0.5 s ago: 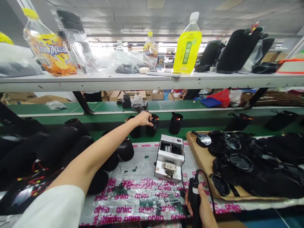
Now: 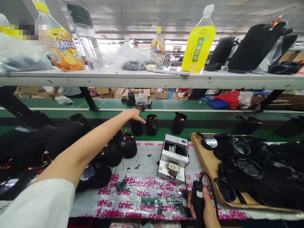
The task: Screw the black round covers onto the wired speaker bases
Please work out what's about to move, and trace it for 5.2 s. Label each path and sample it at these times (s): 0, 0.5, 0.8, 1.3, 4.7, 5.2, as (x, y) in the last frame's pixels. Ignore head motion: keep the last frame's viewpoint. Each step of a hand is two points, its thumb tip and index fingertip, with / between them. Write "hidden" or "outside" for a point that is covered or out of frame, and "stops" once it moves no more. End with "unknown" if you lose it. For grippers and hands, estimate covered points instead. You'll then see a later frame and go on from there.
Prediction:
black electric screwdriver: (198, 199) (199, 201) (198, 206) (236, 194) (166, 155) (159, 151)
black cylindrical wired speaker: (137, 127) (132, 123) (129, 121) (132, 170) (157, 185) (156, 187)
right hand: (202, 187)/(190, 204) (203, 186)/(190, 202) (201, 189)/(194, 205) (292, 208)/(214, 184) (175, 137)/(152, 167) (172, 136)/(147, 162)

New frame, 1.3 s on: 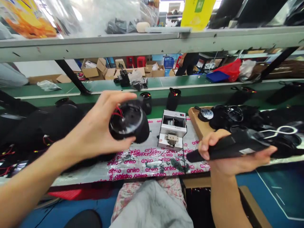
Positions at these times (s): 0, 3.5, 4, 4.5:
black electric screwdriver: (230, 146) (166, 119) (158, 116) (201, 128)
black cylindrical wired speaker: (130, 122) (159, 151) (158, 152) (146, 151)
left hand: (133, 136)/(137, 97) (153, 143)/(163, 148) (153, 145)/(162, 143) (149, 138)/(159, 143)
right hand: (282, 147)/(210, 142) (176, 96)/(152, 134) (173, 94)/(147, 130) (212, 115)/(179, 135)

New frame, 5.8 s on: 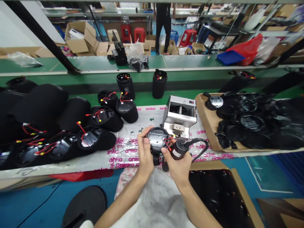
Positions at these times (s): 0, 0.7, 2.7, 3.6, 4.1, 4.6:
black electric screwdriver: (180, 149) (233, 126) (166, 99) (197, 126) (210, 125) (229, 123)
left hand: (147, 140)/(150, 129) (169, 154)/(149, 131) (169, 160)/(152, 133) (167, 160)/(153, 131) stops
right hand: (161, 146)/(167, 143) (276, 137)/(209, 123) unknown

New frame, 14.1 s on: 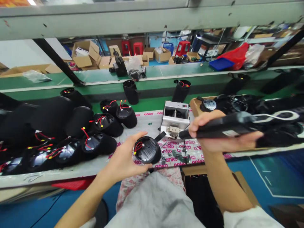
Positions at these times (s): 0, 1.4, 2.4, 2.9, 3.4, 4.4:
black electric screwdriver: (219, 127) (187, 110) (158, 111) (145, 111) (142, 113) (202, 113)
black cylindrical wired speaker: (147, 151) (157, 148) stops
left hand: (147, 163)/(146, 132) (153, 150)/(157, 146) (147, 134)/(155, 131) (151, 133)/(160, 140) (150, 134)/(159, 142) (153, 135)/(161, 137)
right hand: (262, 134)/(198, 125) (258, 71)/(161, 118) unknown

